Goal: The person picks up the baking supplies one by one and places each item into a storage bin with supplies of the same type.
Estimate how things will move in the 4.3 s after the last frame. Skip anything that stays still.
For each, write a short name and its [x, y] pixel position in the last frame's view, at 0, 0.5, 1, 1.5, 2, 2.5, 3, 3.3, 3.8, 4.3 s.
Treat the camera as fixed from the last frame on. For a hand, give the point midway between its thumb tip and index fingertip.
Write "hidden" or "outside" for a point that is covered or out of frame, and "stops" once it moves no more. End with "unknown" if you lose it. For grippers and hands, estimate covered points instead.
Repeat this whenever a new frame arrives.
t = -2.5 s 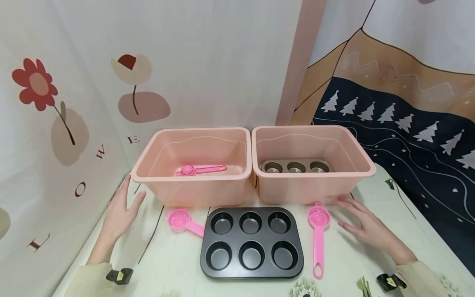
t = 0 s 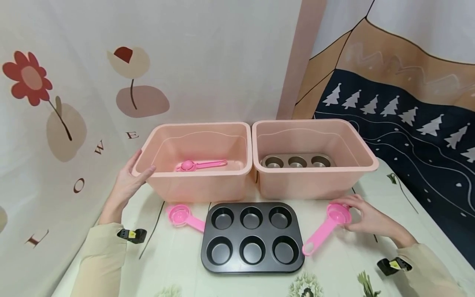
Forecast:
pink plastic egg separator: [327, 228] [324, 223] [308, 215] [296, 213] [283, 213] [265, 211] [251, 200] [243, 194] [235, 178] [228, 159]
right hand: [330, 217] [327, 211] [314, 202] [302, 199] [290, 198] [272, 193] [256, 183] [250, 177] [245, 162] [240, 150]

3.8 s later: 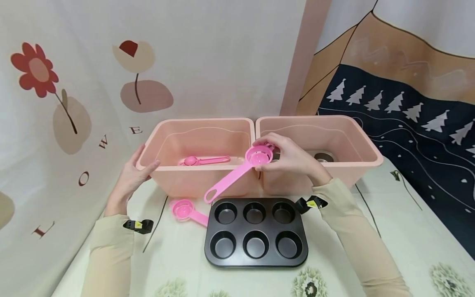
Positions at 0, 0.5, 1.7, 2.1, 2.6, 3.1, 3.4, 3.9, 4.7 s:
pink plastic egg separator: [239, 172] [232, 154] [214, 141] [208, 143] [207, 152] [210, 155] [211, 155] hidden hidden
right hand: [249, 157] [244, 145] [223, 133] [216, 137] [213, 145] [212, 149] [211, 150] [208, 152] [205, 153]

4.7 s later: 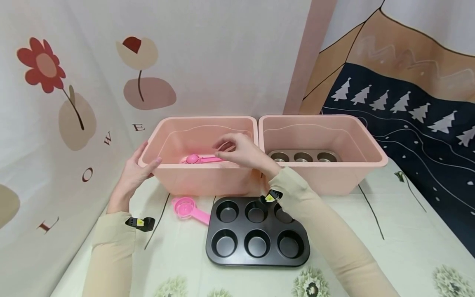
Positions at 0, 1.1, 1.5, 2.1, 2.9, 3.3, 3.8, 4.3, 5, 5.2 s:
pink plastic egg separator: [197, 214] [197, 214] [197, 214] [197, 214] [197, 214] [197, 214] [197, 214] [196, 215] [188, 228] [187, 228]
right hand: [208, 152] [194, 178] [194, 187] [192, 199] [194, 207] [195, 207] [192, 212] [189, 217] [182, 229] [180, 230]

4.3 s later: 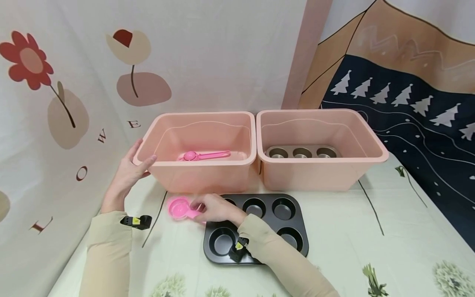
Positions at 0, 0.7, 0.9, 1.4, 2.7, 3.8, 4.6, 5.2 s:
pink plastic egg separator: [193, 214] [184, 227] [183, 227] [183, 229] [174, 233] [180, 223] [194, 213] [203, 206]
right hand: [186, 215] [179, 228] [177, 229] [178, 231] [169, 236] [178, 224] [191, 214] [199, 208]

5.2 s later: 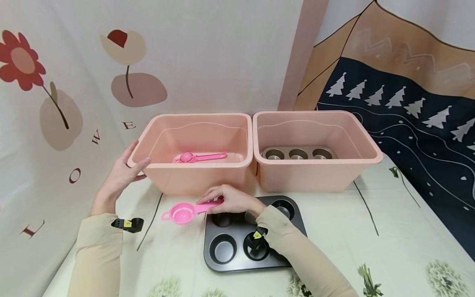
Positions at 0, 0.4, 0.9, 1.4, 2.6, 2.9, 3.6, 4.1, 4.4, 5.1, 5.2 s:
pink plastic egg separator: [200, 208] [202, 204] [203, 201] [202, 195] [209, 178] [213, 173] [216, 155] [217, 149] [218, 147] [213, 137] [212, 135]
right hand: [196, 210] [198, 206] [199, 203] [200, 197] [207, 181] [211, 175] [213, 156] [213, 151] [214, 148] [210, 139] [210, 137]

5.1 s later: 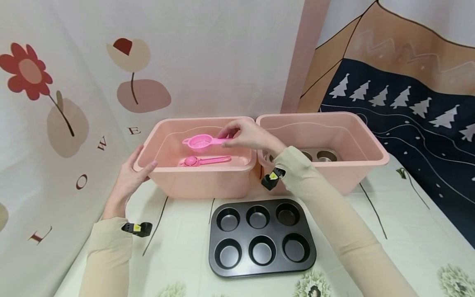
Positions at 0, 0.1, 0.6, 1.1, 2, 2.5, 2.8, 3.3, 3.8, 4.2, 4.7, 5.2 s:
pink plastic egg separator: [216, 141] [215, 139] [212, 141] [208, 152] [206, 162] hidden hidden hidden hidden hidden hidden hidden
left hand: [140, 153] [140, 153] [140, 153] [141, 153] [141, 153] [140, 153] [140, 153] [135, 155] [129, 156] [127, 161] [129, 173] [129, 181]
right hand: [213, 142] [213, 141] [209, 142] [205, 153] [202, 162] [207, 158] [217, 156] [238, 154] [270, 146] [295, 147] [325, 145] [352, 141]

